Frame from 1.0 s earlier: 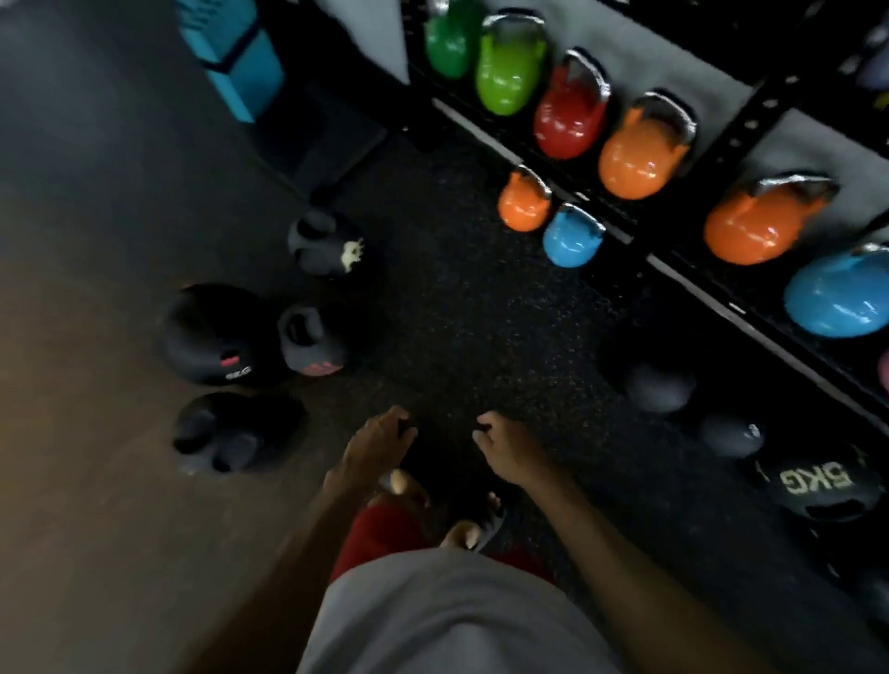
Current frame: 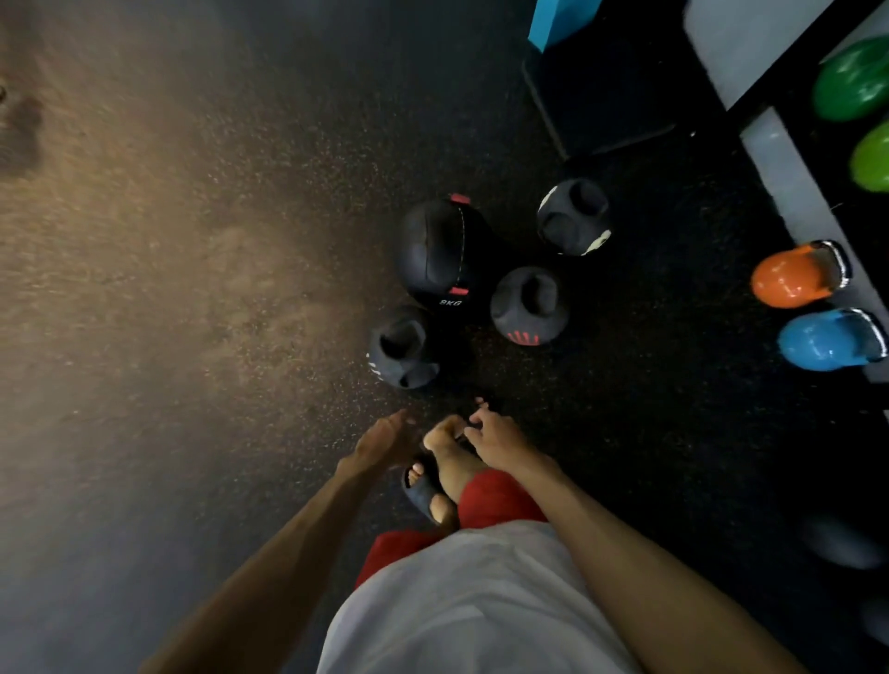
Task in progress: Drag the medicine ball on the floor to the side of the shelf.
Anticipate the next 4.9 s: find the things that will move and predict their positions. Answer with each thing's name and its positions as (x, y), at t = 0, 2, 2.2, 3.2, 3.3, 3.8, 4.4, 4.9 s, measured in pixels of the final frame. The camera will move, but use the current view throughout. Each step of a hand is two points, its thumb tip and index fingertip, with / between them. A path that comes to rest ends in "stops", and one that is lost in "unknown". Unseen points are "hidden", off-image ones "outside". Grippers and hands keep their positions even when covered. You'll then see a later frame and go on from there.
8KG handled medicine ball with grey handprint: (406, 347) (415, 345) (418, 346) (496, 400) (507, 405) (556, 407) (595, 405) (614, 430)
right hand: (468, 430)/(473, 426) (400, 322)/(426, 364) (409, 325)/(431, 364) (471, 404)/(495, 429) (489, 406)/(515, 433) (567, 417)/(583, 432) (602, 411)/(632, 436) (651, 450)/(648, 463)

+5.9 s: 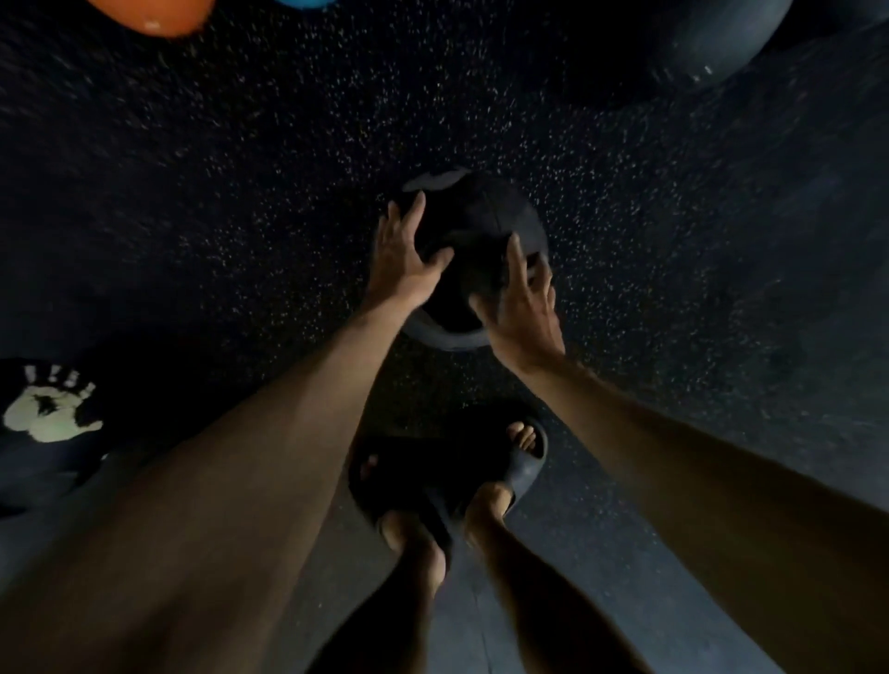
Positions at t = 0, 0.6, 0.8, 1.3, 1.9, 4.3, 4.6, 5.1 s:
8KG handled medicine ball with grey handprint: (463, 260) (482, 176) (493, 144) (504, 26) outside outside stops
left hand: (450, 239)/(417, 184) (489, 176)/(427, 118) (496, 103)/(432, 57) outside outside outside outside (97, 671)/(87, 635)
right hand: (474, 292)/(517, 233) (534, 119)/(572, 86) (556, 18)/(571, 39) outside outside outside outside (171, 641)/(179, 580)

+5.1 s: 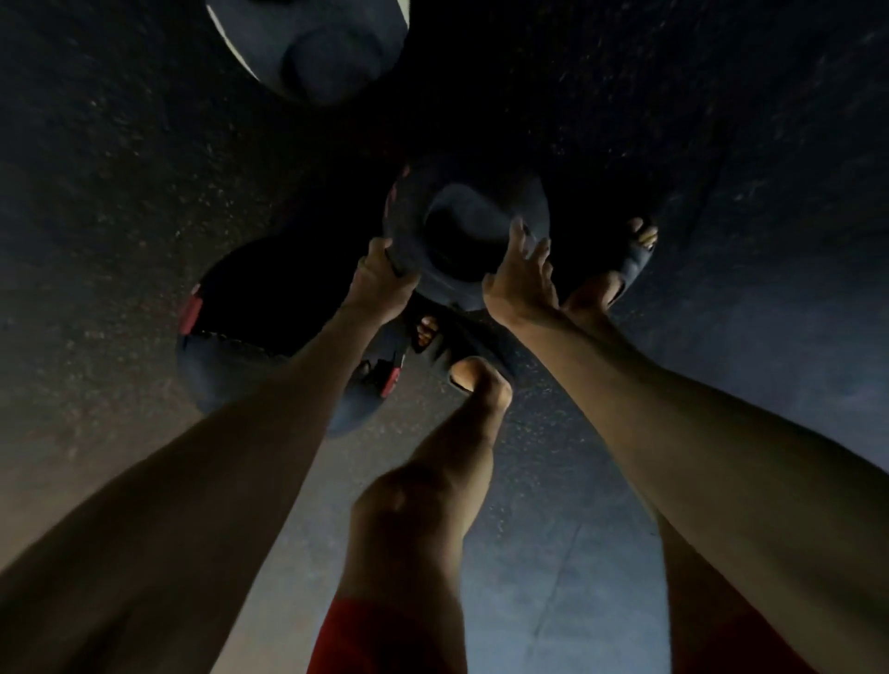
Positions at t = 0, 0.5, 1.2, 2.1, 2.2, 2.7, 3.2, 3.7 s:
handled medicine ball with red handprint: (467, 231) (480, 225) (583, 138) outside outside outside outside outside
left hand: (419, 273)/(390, 244) (457, 242)/(405, 205) (605, 134)/(577, 70) outside outside outside outside outside
right hand: (494, 273)/(521, 216) (500, 253)/(543, 199) (644, 141)/(652, 165) outside outside outside outside outside

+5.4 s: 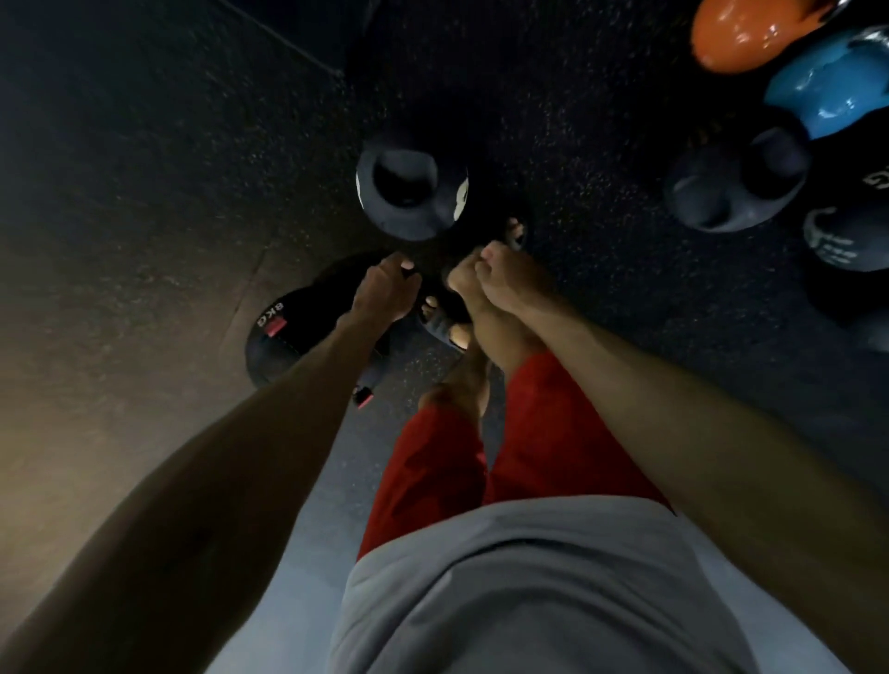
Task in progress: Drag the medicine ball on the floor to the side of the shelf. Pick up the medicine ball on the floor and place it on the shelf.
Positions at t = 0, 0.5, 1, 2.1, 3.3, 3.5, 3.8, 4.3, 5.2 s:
7KG handled medicine ball with pale yellow handprint: (413, 185) (413, 185) (411, 185) (485, 158) (632, 113) (617, 57) stops
left hand: (415, 277)/(406, 270) (381, 198)/(376, 195) (376, 171)/(370, 165) (489, 131)/(491, 81) (609, 119)/(631, 83) (605, 104)/(611, 89) (591, 109)/(593, 101) (343, 139)/(360, 127) (136, 412)/(163, 395)
right hand: (484, 265)/(486, 266) (444, 206)/(446, 213) (414, 206)/(437, 213) (513, 133)/(539, 138) (638, 134)/(662, 134) (643, 139)/(638, 141) (610, 165)/(599, 168) (385, 207)/(397, 210) (107, 471)/(114, 462)

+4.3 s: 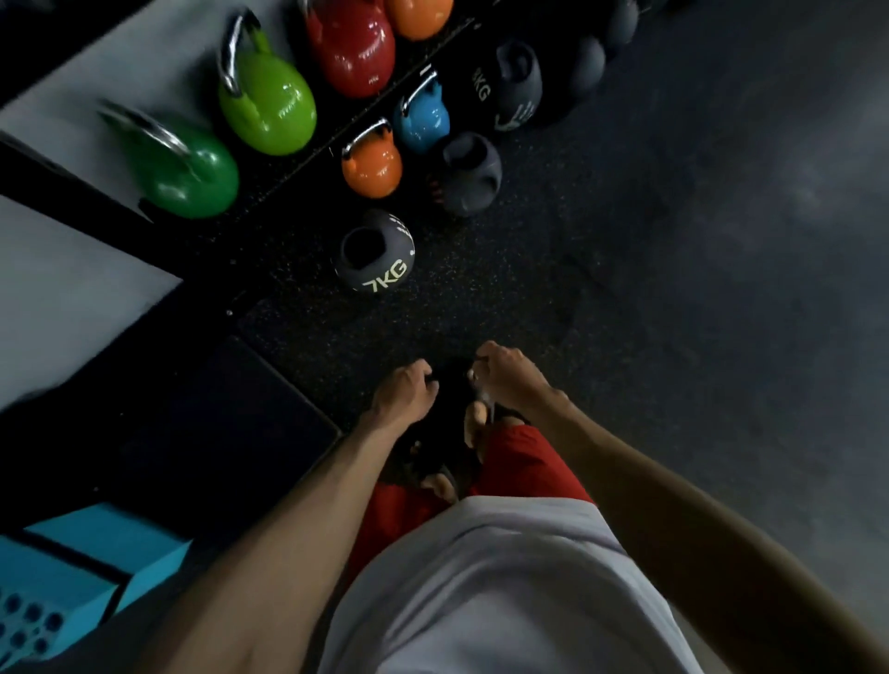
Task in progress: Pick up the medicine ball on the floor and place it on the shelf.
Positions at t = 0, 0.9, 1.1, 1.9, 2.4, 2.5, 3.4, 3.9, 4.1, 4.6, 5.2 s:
large black 8KG wall ball with red tabs: (538, 475) (538, 475) (538, 475) (538, 475) (557, 508) (552, 501) (486, 429) (471, 411) (462, 398) (441, 379) (405, 356)
left hand: (434, 387)/(425, 379) (597, 624)/(583, 602) outside (619, 628)/(596, 610) (608, 573)/(568, 553) (602, 575)/(566, 551) (502, 450)/(457, 441) (453, 423)/(426, 427) (491, 417)/(446, 414) (432, 376)/(395, 369) (381, 344)/(357, 349)
right hand: (479, 366)/(479, 364) outside outside (671, 612)/(659, 600) (620, 563)/(596, 523) (608, 559)/(591, 516) (521, 459)/(515, 423) (491, 419)/(483, 381) (474, 386)/(464, 351) (451, 369)/(444, 338) (386, 334)/(383, 305)

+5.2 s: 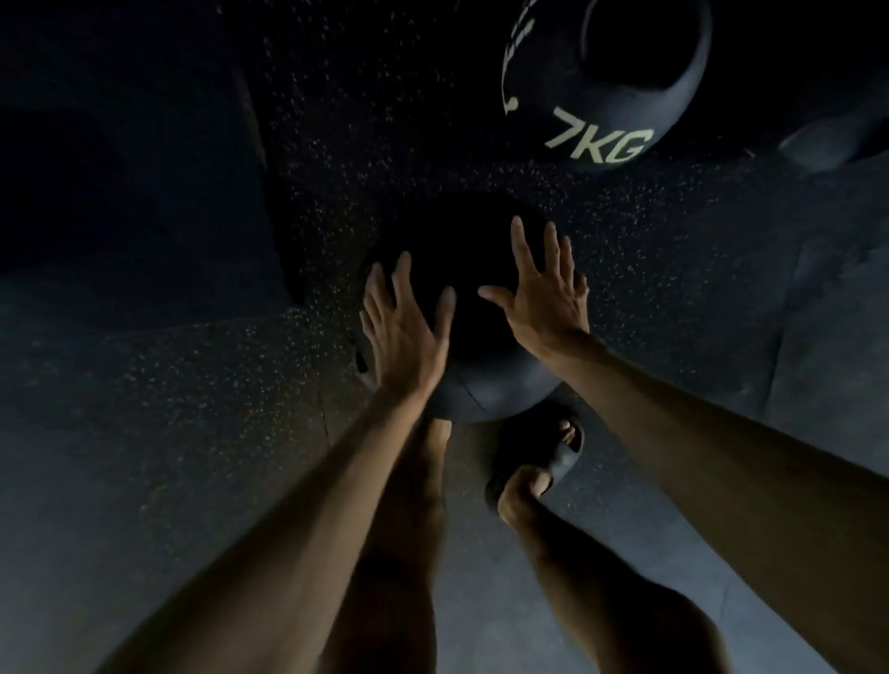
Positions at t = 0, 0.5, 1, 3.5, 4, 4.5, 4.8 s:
large black 8KG wall ball with red tabs: (469, 306) (430, 208) (405, 133) hidden hidden hidden hidden
left hand: (459, 296)/(408, 258) (391, 151)/(347, 125) (363, 113)/(300, 92) unknown
right hand: (480, 277)/(520, 215) (438, 116)/(468, 93) (394, 50)/(435, 1) unknown

